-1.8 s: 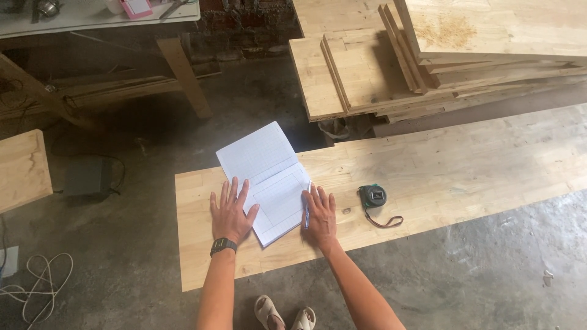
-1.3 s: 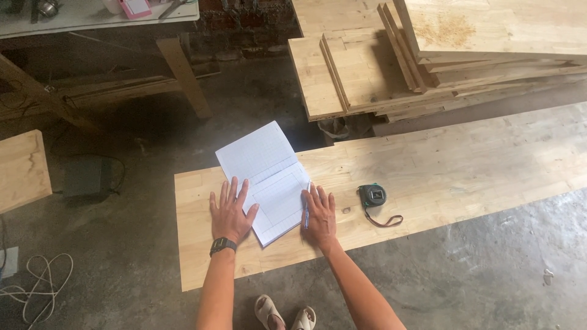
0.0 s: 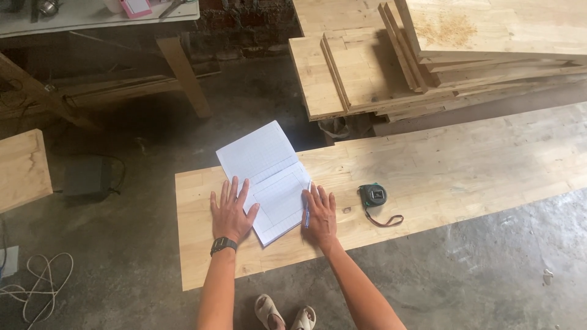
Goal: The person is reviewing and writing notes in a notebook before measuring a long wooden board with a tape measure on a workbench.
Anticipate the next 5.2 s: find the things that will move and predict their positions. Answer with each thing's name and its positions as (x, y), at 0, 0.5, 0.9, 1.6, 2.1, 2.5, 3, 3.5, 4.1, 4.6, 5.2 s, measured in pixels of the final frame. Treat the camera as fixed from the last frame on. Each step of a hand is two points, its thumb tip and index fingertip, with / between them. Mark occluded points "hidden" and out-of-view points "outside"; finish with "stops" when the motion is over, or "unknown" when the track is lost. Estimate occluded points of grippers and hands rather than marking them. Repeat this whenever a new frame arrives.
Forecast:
blue and white pen: (307, 205) (307, 205) (307, 205) (308, 207) (326, 215) (319, 186) (322, 181) (287, 214) (281, 218) stops
right hand: (306, 211)/(303, 193) (305, 212)/(302, 193) (306, 211)/(303, 193) (308, 209)/(304, 194) (314, 206)/(313, 201) (306, 181)/(306, 182) (310, 177)/(309, 175) (277, 207)/(276, 200) (273, 211)/(274, 209) (279, 212)/(278, 213) (277, 212)/(276, 214)

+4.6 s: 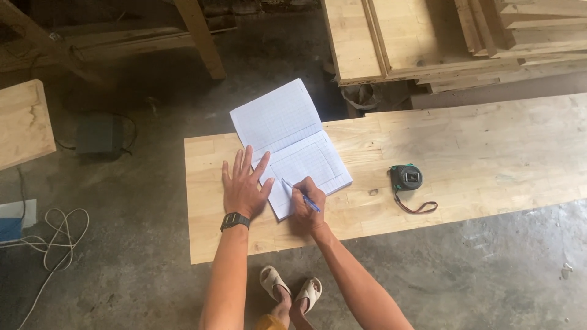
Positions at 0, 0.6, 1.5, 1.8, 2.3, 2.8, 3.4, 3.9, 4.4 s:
blue and white pen: (302, 195) (299, 195) (299, 197) (306, 193) (303, 193) (311, 185) (402, 173) (424, 259) (425, 280)
black and teal tape measure: (406, 178) (406, 178) (406, 178) (406, 178) (406, 178) (406, 178) (395, 178) (413, 255) (408, 270)
left hand: (272, 179)/(269, 153) (272, 179)/(269, 153) (272, 180)/(269, 154) (272, 179)/(269, 154) (273, 179)/(269, 154) (273, 180)/(268, 155) (271, 178)/(262, 149) (271, 185)/(267, 176) (395, 242)/(413, 243)
right hand: (298, 189)/(296, 190) (295, 188)/(294, 190) (293, 189)/(290, 190) (303, 186)/(300, 185) (301, 187)/(298, 186) (307, 179)/(302, 177) (387, 181)/(398, 167) (412, 251)/(413, 251) (403, 274)/(421, 261)

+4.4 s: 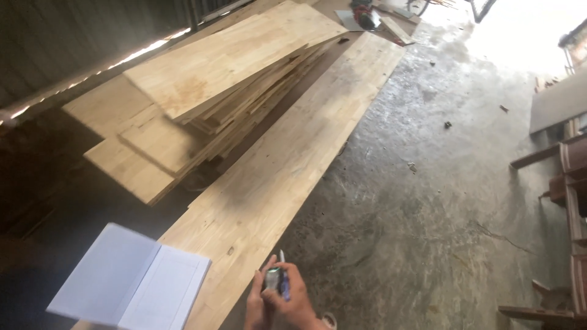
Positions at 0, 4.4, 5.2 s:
blue and white pen: (284, 275) (350, 163) (291, 193)
black and teal tape measure: (273, 280) (248, 299) outside
left hand: (256, 271)/(271, 257) (240, 283)/(239, 283) outside
right hand: (268, 287)/(275, 267) (331, 170)/(330, 166) (284, 206)/(288, 197)

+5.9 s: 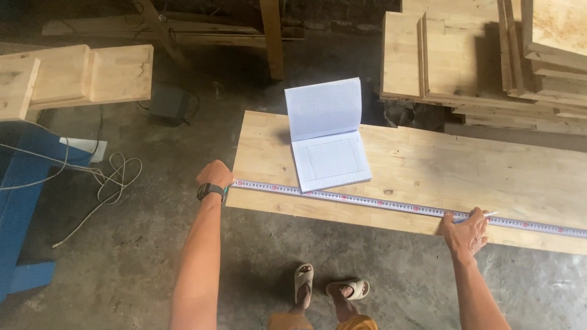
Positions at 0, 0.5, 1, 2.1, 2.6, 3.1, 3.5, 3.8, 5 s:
blue and white pen: (475, 217) (466, 210) (472, 206) (471, 205) (459, 204) (548, 273) outside outside hidden
black and teal tape measure: (223, 188) (221, 187) (223, 184) (221, 189) (324, 210) (438, 232) (547, 254) outside outside
right hand: (449, 215)/(471, 211) (450, 205)/(479, 204) (451, 202)/(468, 200) (448, 202)/(472, 197) (438, 202)/(462, 194) (523, 268)/(551, 261) outside outside outside

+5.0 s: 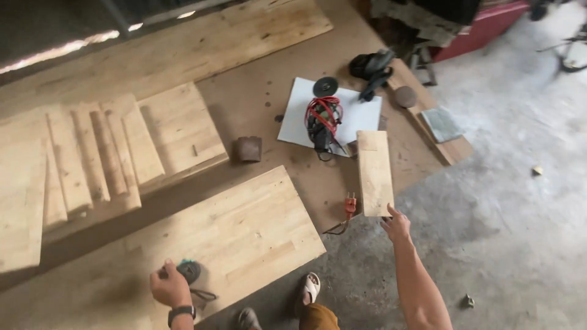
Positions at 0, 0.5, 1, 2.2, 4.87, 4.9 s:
blue and white pen: hidden (412, 208) (324, 193) hidden hidden hidden
black and teal tape measure: (187, 271) (185, 268) (187, 269) (188, 269) outside outside
short wooden block: (375, 173) (385, 178) (300, 185) (296, 188) (210, 276) (208, 278)
left hand: (166, 260)/(167, 271) (201, 273)/(167, 267) (209, 275)/(169, 272) (209, 277)/(170, 273) outside outside
right hand: (387, 205)/(391, 211) (398, 218)/(395, 200) (320, 212)/(317, 188) (301, 204)/(301, 197) unknown

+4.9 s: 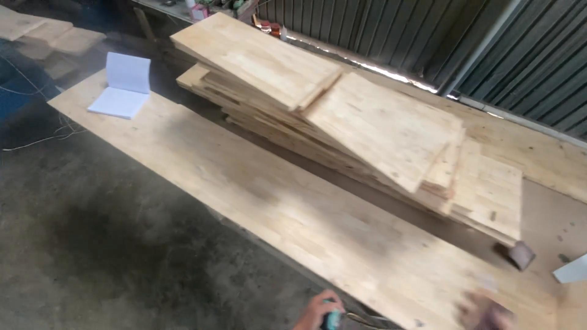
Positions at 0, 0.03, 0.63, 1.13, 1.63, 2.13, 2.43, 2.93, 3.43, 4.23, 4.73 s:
blue and white pen: hidden hidden (237, 184) (131, 113) (156, 134) (159, 136) (156, 134) stops
black and teal tape measure: (330, 319) (316, 317) (185, 204) hidden hidden hidden hidden hidden hidden hidden hidden
short wooden block: (466, 311) (465, 311) (210, 192) (62, 120) (86, 72) (106, 71) (106, 71) (110, 74) (104, 70) (110, 74) (109, 72)
left hand: (339, 303)/(342, 305) (322, 302)/(327, 303) (192, 198)/(204, 197) (78, 123)/(84, 120) (86, 77)/(90, 75) (102, 77)/(111, 72) (100, 72)/(108, 73) (105, 73)/(114, 73) (99, 76)/(112, 64) (107, 80)/(113, 71) (108, 78)/(113, 71)

